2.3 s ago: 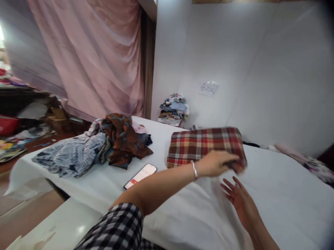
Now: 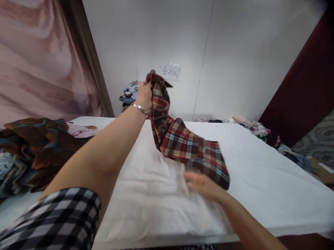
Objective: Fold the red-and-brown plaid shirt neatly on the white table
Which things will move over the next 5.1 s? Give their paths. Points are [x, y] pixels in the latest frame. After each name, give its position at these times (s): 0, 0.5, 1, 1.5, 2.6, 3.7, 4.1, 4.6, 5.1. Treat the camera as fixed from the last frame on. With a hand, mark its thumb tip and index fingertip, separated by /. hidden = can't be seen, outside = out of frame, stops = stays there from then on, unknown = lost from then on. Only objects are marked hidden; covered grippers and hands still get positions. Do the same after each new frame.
red-and-brown plaid shirt: [183, 142] [193, 138] [188, 160] [184, 152] [166, 109] [186, 166] [187, 163] stops
left hand: [154, 81]/[156, 80] [196, 106]/[199, 105] [175, 143]/[168, 141] [161, 154]/[160, 146] [113, 77]/[120, 91] [168, 157]/[167, 152] [156, 180]/[154, 170] [174, 168]/[169, 176] [151, 162]/[149, 169]
right hand: [191, 184]/[188, 177] [209, 134]/[218, 122] [202, 141]/[202, 140] [194, 120]/[194, 120] [231, 95]/[230, 95] unknown

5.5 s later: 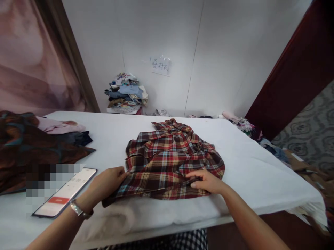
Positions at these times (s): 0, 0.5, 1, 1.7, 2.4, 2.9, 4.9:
red-and-brown plaid shirt: [170, 161] [168, 168] [162, 165] [162, 162] [165, 164] [164, 162] [157, 163]
left hand: [129, 170]/[122, 178] [142, 142]/[134, 141] [135, 121]/[126, 118] [140, 203]/[145, 186] [138, 180]/[137, 185] [138, 173]/[139, 173] [101, 209]/[112, 203]
right hand: [191, 182]/[185, 177] [202, 143]/[206, 144] [217, 137]/[220, 137] [208, 186]/[204, 174] [216, 185]/[209, 183] [195, 214]/[200, 190] [291, 206]/[291, 188]

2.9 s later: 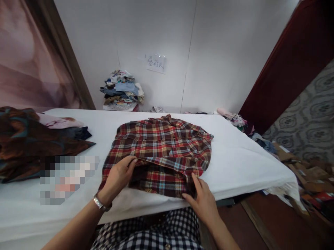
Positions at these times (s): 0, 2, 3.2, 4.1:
red-and-brown plaid shirt: [159, 151] [153, 150] [159, 137] [165, 143]
left hand: [136, 160]/[137, 161] [104, 191]/[114, 187] [112, 148]/[110, 145] [109, 145]/[107, 141]
right hand: [187, 193]/[191, 174] [260, 177]/[261, 163] [206, 136]/[205, 140] [214, 148]/[213, 151]

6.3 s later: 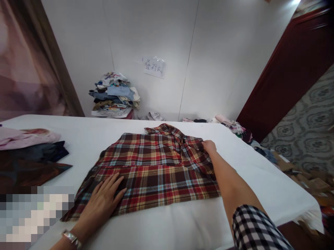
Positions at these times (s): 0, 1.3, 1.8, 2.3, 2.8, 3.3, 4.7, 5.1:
red-and-brown plaid shirt: [154, 168] [154, 168] [157, 169] [158, 167] [158, 169] [154, 167] [157, 176] [158, 179]
left hand: [121, 192]/[124, 182] [127, 174]/[134, 172] [106, 176]/[109, 176] [104, 177]/[105, 175] [105, 183]/[104, 178] [111, 221]/[117, 200] [144, 189]/[144, 173] [142, 191]/[144, 174]
right hand: [202, 142]/[202, 144] [219, 180]/[212, 167] [218, 190]/[215, 178] [214, 182]/[211, 176] [212, 172]/[210, 170] [232, 191]/[227, 179] [190, 143]/[187, 144] [180, 138]/[182, 139]

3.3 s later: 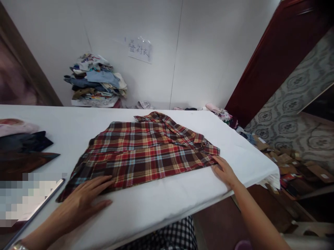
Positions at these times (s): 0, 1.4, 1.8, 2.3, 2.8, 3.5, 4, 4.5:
red-and-brown plaid shirt: [145, 151] [148, 160] [150, 162] [148, 161] [148, 162] [151, 158] [153, 165] [150, 159]
left hand: [107, 198]/[111, 181] [136, 170]/[136, 158] [135, 173]/[136, 158] [135, 172]/[136, 158] [135, 173]/[136, 159] [135, 168]/[136, 158] [131, 133]/[135, 129] [115, 116]/[118, 117]
right hand: [214, 166]/[211, 157] [179, 129]/[177, 131] [170, 125]/[172, 126] [189, 119]/[188, 121] [167, 123]/[169, 121] [191, 96]/[187, 96] [196, 149]/[194, 146] unknown

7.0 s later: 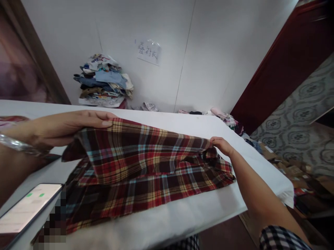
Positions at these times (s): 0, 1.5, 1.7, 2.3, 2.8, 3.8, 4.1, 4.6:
red-and-brown plaid shirt: [149, 167] [155, 174] [155, 174] [155, 176] [153, 175] [148, 177] [147, 177] [160, 175]
left hand: [117, 123]/[122, 126] [160, 158]/[163, 157] [158, 153]/[161, 154] [160, 153]/[164, 152] [155, 169]/[159, 169] [113, 161]/[113, 156] [109, 154]/[107, 153] [99, 148]/[98, 147]
right hand: [211, 143]/[208, 143] [217, 148]/[216, 150] [219, 151]/[218, 149] [183, 160]/[180, 149] [173, 169]/[166, 162] [193, 160]/[194, 160] [194, 157]/[195, 158] [186, 156]/[189, 151]

